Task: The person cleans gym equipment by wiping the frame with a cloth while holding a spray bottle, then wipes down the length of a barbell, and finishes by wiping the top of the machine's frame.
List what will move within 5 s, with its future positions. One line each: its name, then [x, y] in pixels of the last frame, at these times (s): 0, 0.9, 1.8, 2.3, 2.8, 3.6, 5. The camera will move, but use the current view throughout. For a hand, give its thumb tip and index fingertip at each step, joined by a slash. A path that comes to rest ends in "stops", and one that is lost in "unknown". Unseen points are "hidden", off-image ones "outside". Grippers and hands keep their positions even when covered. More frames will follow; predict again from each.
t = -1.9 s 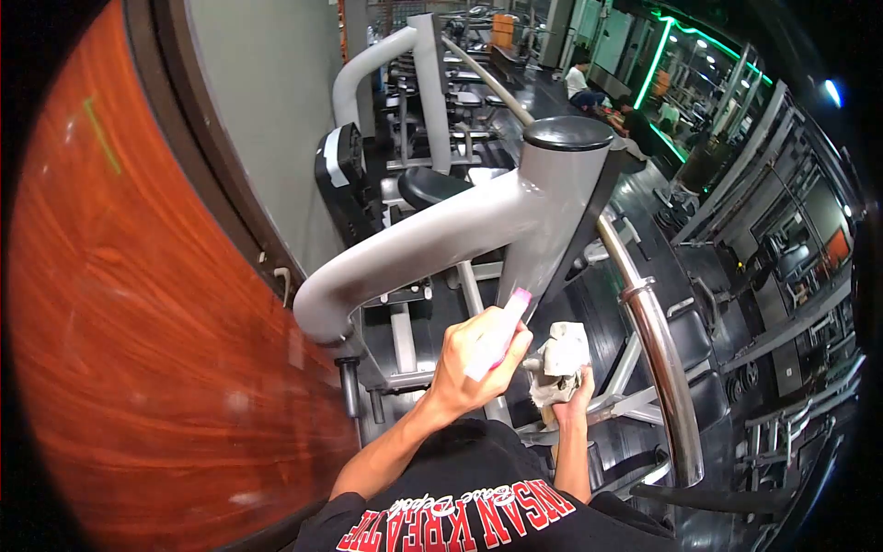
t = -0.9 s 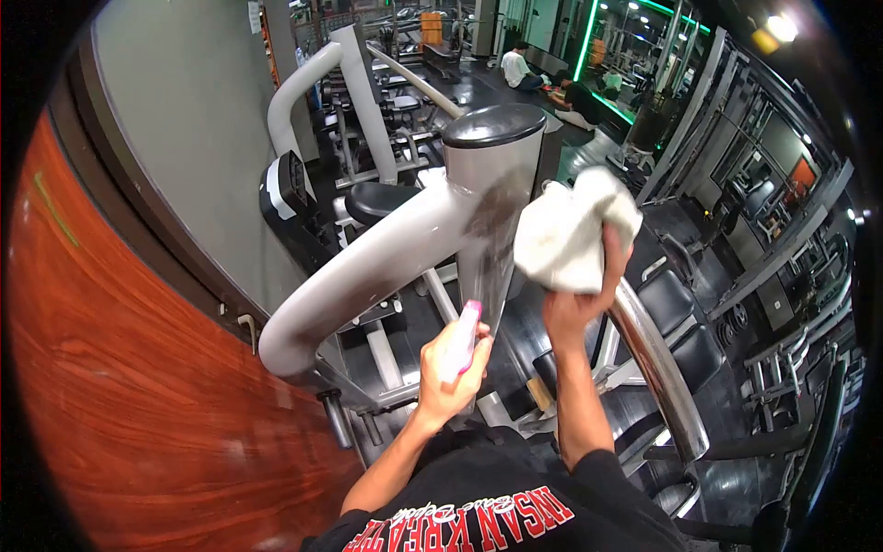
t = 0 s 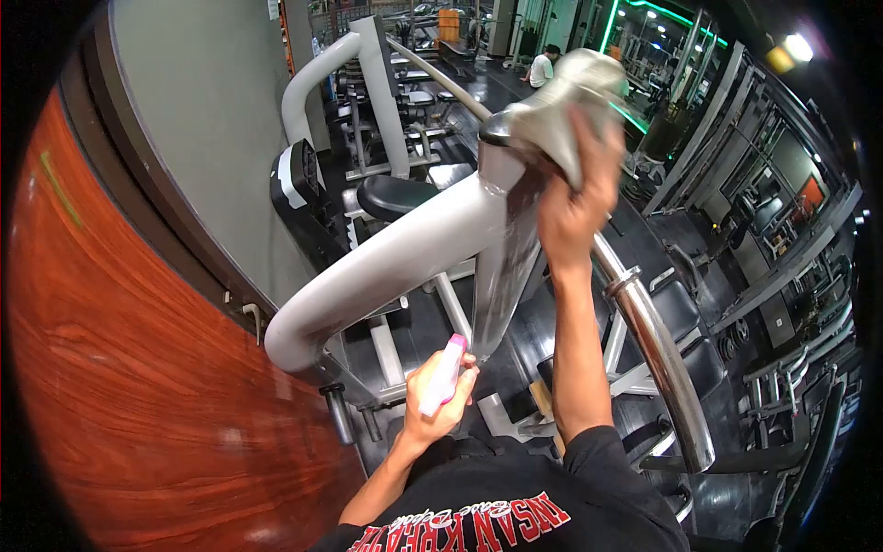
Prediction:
spray bottle with pink nozzle: [443, 377] [457, 378] [446, 394] [443, 400] [437, 402] [441, 409] [411, 397]
off-white cleaning cloth: [566, 110] [560, 119] [580, 229] [482, 324] [518, 212] [538, 296] [511, 305]
left hand: [473, 372]/[469, 358] [482, 373]/[481, 361] [473, 390]/[470, 379] [465, 394]/[463, 383] [463, 393]/[460, 381] [463, 402]/[460, 387] [434, 398]/[437, 385]
right hand: [561, 171]/[560, 114] [564, 170]/[573, 114] [574, 254]/[600, 223] [489, 348]/[485, 324] [505, 254]/[500, 218] [529, 314]/[548, 296] [516, 325]/[522, 305]

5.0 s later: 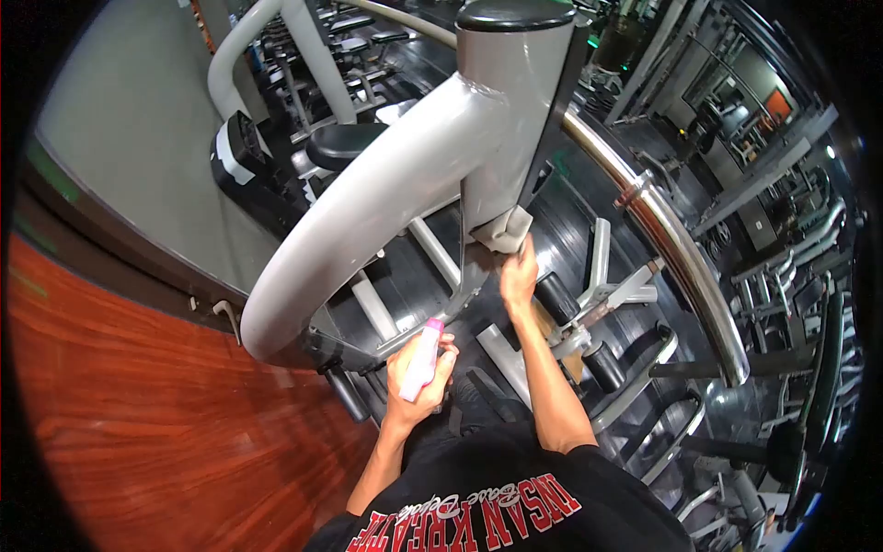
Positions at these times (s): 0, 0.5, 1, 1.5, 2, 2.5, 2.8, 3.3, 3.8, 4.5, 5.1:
spray bottle with pink nozzle: [422, 360] [420, 351] [432, 352] [417, 344] [412, 349] [403, 345] [406, 345] [411, 347] [401, 351] [467, 382] [582, 445]
off-white cleaning cloth: [504, 230] [549, 112] [568, 170] [499, 255] [505, 156] [515, 177] [494, 218] [562, 37] [563, 113] [493, 283] [604, 359]
left hand: [448, 355]/[448, 339] [448, 350]/[448, 334] [459, 351]/[460, 337] [441, 340]/[441, 325] [438, 348]/[437, 330] [426, 344]/[426, 325] unknown
right hand: [513, 252]/[515, 229] [535, 151]/[547, 117] [550, 189]/[552, 171] [482, 261]/[494, 244] [481, 170]/[503, 135] [505, 207]/[535, 170] [475, 242]/[474, 211] [557, 39]/outside [538, 137]/[572, 104] [516, 270]/[509, 256] [640, 330]/[614, 322]

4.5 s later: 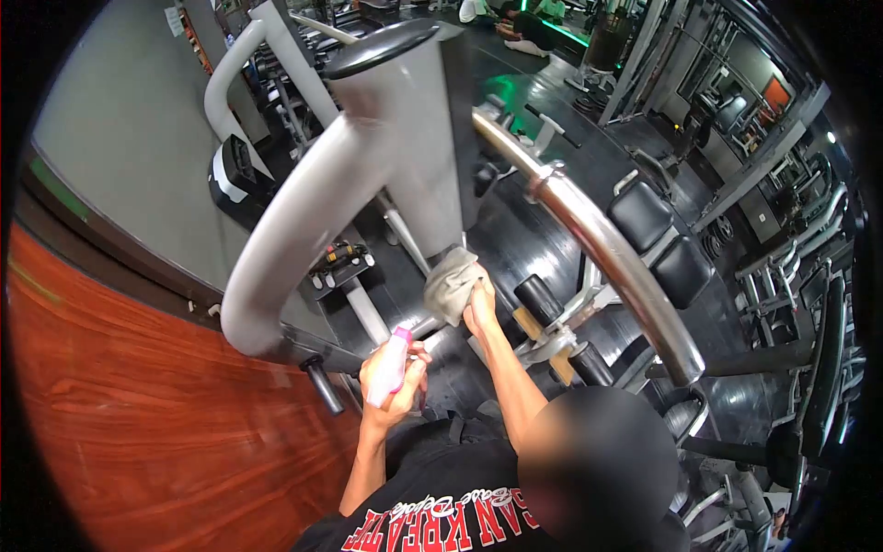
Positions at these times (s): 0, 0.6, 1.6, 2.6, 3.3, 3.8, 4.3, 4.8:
spray bottle with pink nozzle: [389, 368] [513, 440] [545, 454] [633, 473] [696, 409] [698, 383] [697, 417] [685, 425]
off-white cleaning cloth: [453, 284] [562, 357] [582, 331] [650, 308] [620, 236] [657, 207] [695, 272] [576, 193]
left hand: [421, 362]/[420, 346] [537, 424]/[530, 411] [562, 431]/[552, 422] [646, 446]/[639, 439] [697, 383]/[688, 386] [704, 355]/[692, 359] [700, 389]/[690, 391] [687, 397]/[679, 398]
right hand: [474, 272]/[469, 258] [601, 327]/[572, 319] [620, 296]/[593, 297] [659, 312]/[660, 284] [638, 206]/[617, 186] [682, 204]/[659, 178] [688, 317]/[705, 295] [588, 199]/[579, 187]

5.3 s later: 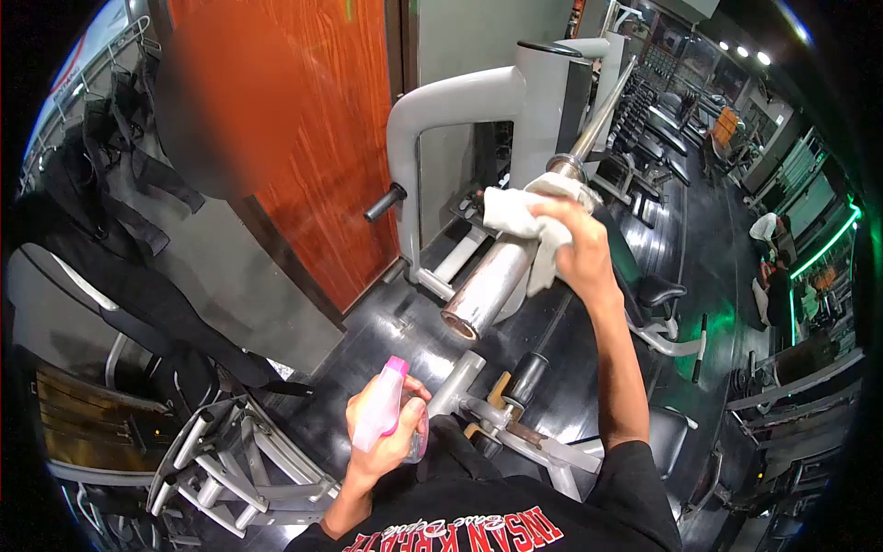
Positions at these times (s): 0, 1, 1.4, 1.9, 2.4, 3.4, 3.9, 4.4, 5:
spray bottle with pink nozzle: [385, 407] [424, 394] [416, 393] [391, 413] [398, 392] [454, 363] [379, 370] [382, 337] [402, 346]
off-white cleaning cloth: [533, 221] [543, 209] [547, 205] [489, 282] [525, 214] [617, 251] [466, 277] [558, 173] [553, 186]
left hand: [421, 400]/[416, 387] [460, 387]/[452, 346] [451, 383]/[442, 341] [423, 398]/[414, 383] [424, 372]/[413, 366] [478, 349]/[455, 327] [425, 353]/[397, 343] [422, 328]/[403, 319] [441, 332]/[418, 326]
right hand: [556, 232]/[538, 207] [564, 218]/[548, 187] [573, 215]/[557, 184] [497, 320]/[487, 313] [534, 240]/[513, 217] [645, 231]/[653, 199] [479, 310]/[467, 261] [577, 185]/[566, 167] [572, 182]/[561, 168]

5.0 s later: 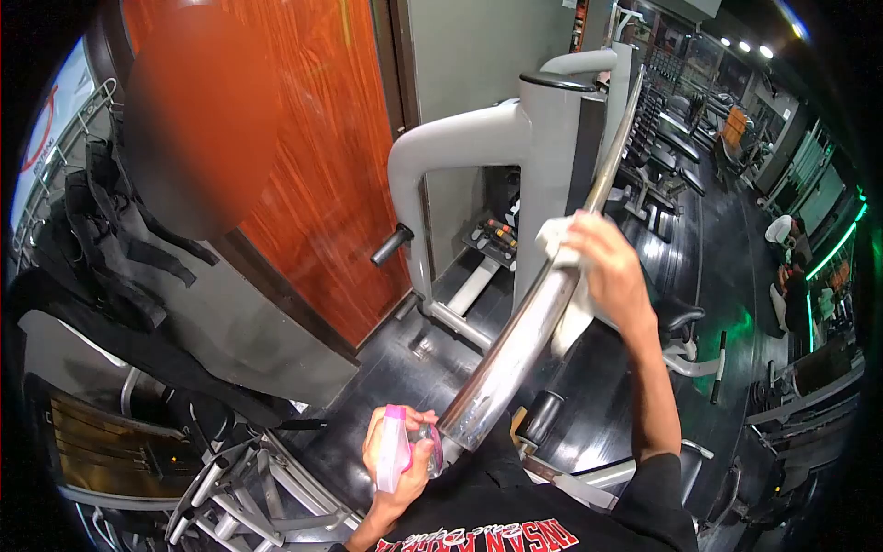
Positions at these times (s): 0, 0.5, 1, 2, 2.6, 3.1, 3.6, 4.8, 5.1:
spray bottle with pink nozzle: [399, 448] [404, 461] [450, 468] [401, 465] [411, 446] [453, 462] [388, 474] [420, 448] [459, 461]
off-white cleaning cloth: [564, 262] [508, 335] [596, 264] [565, 256] [576, 265] [592, 259] [454, 409] [579, 243] [613, 245]
left hand: [437, 438]/[415, 425] [441, 452]/[415, 430] [483, 438]/[448, 430] [431, 453]/[414, 441] [461, 447]/[428, 420] [486, 437]/[449, 425] [417, 462]/[403, 452] [483, 449]/[430, 422] [479, 436]/[436, 424]
right hand: [586, 255]/[574, 241] [535, 332]/[526, 315] [617, 239]/[616, 225] [577, 252]/[565, 237] [582, 241]/[571, 223] [621, 242]/[613, 225] [470, 431]/[455, 425] [590, 248]/[584, 226] [632, 224]/[634, 206]

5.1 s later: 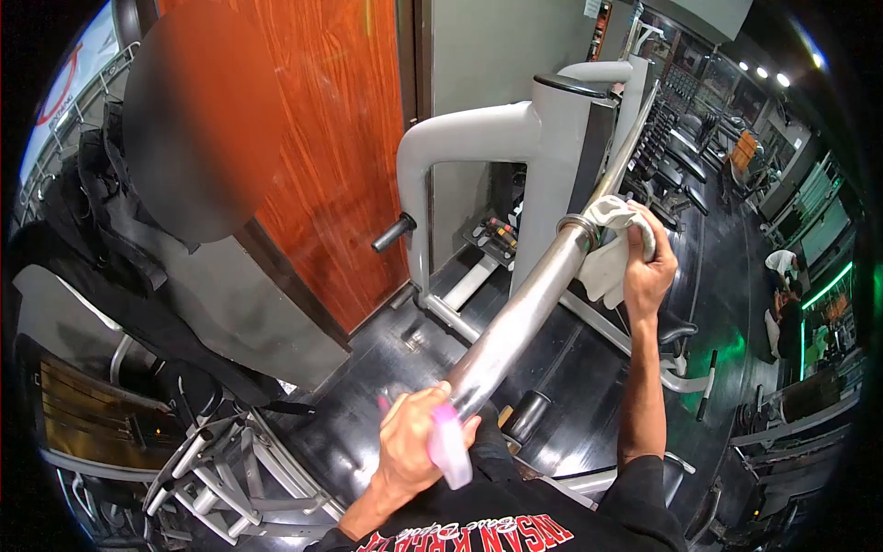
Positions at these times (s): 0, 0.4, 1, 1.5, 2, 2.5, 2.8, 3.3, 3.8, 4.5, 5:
spray bottle with pink nozzle: [444, 442] [377, 442] [378, 474] [396, 485] [483, 487] [524, 457] [532, 436] [559, 370] [582, 278] [586, 292] [595, 313]
off-white cleaning cloth: [610, 244] [536, 279] [547, 242] [547, 285] [556, 311] [549, 172] [553, 180] [584, 116] [618, 96] [594, 109] [597, 116]
left hand: [466, 418]/[426, 402] [423, 437]/[395, 417] [415, 472]/[398, 454] [437, 488]/[421, 468] [511, 498]/[512, 471] [545, 470]/[550, 442] [555, 450]/[558, 422] [589, 363]/[589, 351] [615, 282]/[602, 263] [619, 294]/[610, 273] [623, 307]/[615, 283]
right hand: [630, 226]/[634, 209] [543, 294]/[535, 275] [568, 256]/[553, 243] [573, 274]/[547, 260] [572, 282]/[550, 257] [566, 181]/[547, 176] [564, 167]/[555, 155] [587, 84]/[571, 82] [617, 87]/[609, 77] [591, 116]/[593, 89] [588, 115]/[595, 91]

